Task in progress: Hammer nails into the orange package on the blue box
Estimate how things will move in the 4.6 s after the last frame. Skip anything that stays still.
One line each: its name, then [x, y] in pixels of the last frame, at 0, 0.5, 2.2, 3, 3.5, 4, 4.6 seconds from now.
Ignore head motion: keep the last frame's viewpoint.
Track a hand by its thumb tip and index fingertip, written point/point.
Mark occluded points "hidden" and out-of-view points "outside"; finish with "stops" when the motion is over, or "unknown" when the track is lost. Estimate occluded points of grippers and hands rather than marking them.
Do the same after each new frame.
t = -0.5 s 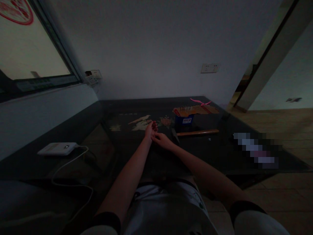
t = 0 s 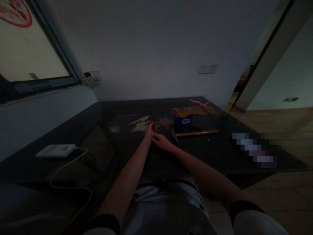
hammer with wooden handle: [191, 134] [191, 134] [188, 135] [142, 129] [142, 125] [141, 121] [141, 121]
right hand: [149, 140]/[148, 137] [149, 141]/[148, 137] [210, 133]/[209, 132] [159, 145]/[159, 141] unknown

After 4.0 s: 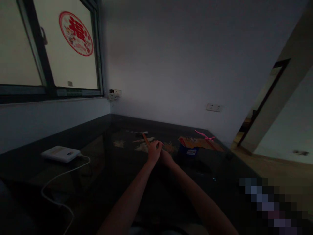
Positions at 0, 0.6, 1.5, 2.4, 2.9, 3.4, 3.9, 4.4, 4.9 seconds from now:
flattened orange cardboard package: [199, 144] [197, 143] [193, 151] [187, 167] stops
blue box with white label: [188, 151] [188, 151] [183, 165] [172, 182] [170, 184] stops
small metal nail: hidden hidden hidden hidden hidden hidden [138, 150] [121, 156] [122, 155]
left hand: [162, 143]/[163, 146] [164, 146]/[167, 149] [179, 154]/[178, 147] [167, 165]/[166, 164] [164, 163]/[165, 163] [165, 162]/[166, 163] [138, 151]/[137, 153] [120, 158]/[120, 159] [120, 157]/[122, 156]
right hand: [160, 153]/[161, 148] [195, 144]/[198, 141] [187, 154]/[188, 150] [183, 165]/[182, 160] [174, 159]/[173, 158] [175, 156]/[174, 155] [175, 157]/[174, 156] [174, 161]/[168, 163] [121, 166]/[122, 160]

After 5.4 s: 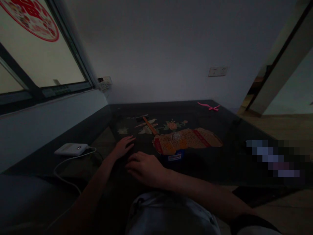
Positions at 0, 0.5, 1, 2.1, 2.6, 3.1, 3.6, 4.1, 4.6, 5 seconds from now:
small metal nail: hidden hidden hidden [171, 135] [127, 141] hidden hidden hidden hidden hidden
left hand: [132, 144]/[135, 139] [135, 144]/[138, 140] [167, 140]/[167, 137] [129, 133]/[130, 135] [124, 143]/[126, 143] [123, 145]/[127, 140] [121, 143]/[125, 137] [153, 135]/[156, 130] [186, 152]/[188, 129] [186, 152]/[189, 128]
right hand: [129, 170]/[126, 166] [170, 137]/[169, 134] [170, 136]/[169, 135] [166, 136]/[166, 137] [127, 150]/[127, 146] [125, 145]/[125, 140] [173, 180]/[169, 181] [201, 163]/[199, 163] [187, 157]/[186, 154] [189, 157]/[188, 155]

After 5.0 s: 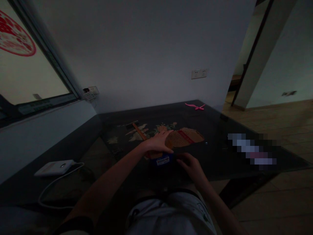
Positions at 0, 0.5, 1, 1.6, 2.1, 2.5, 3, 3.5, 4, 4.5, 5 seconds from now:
flattened orange cardboard package: [176, 139] [173, 138] [176, 140] [174, 139] [120, 124] [121, 126] [121, 126] [120, 126] [120, 126] [115, 128] [115, 128]
blue box with white label: [162, 161] [162, 160] [163, 162] [162, 160] [114, 138] [115, 140] [115, 140] [114, 140] [113, 140] stops
left hand: [172, 154]/[174, 131] [172, 149]/[172, 129] [170, 155]/[174, 132] [167, 158]/[170, 132] [121, 135]/[121, 122] [120, 138]/[120, 124] [118, 138]/[119, 125] [117, 138]/[118, 125] [119, 131]/[119, 120] [153, 130]/[157, 127] [153, 128]/[156, 124]

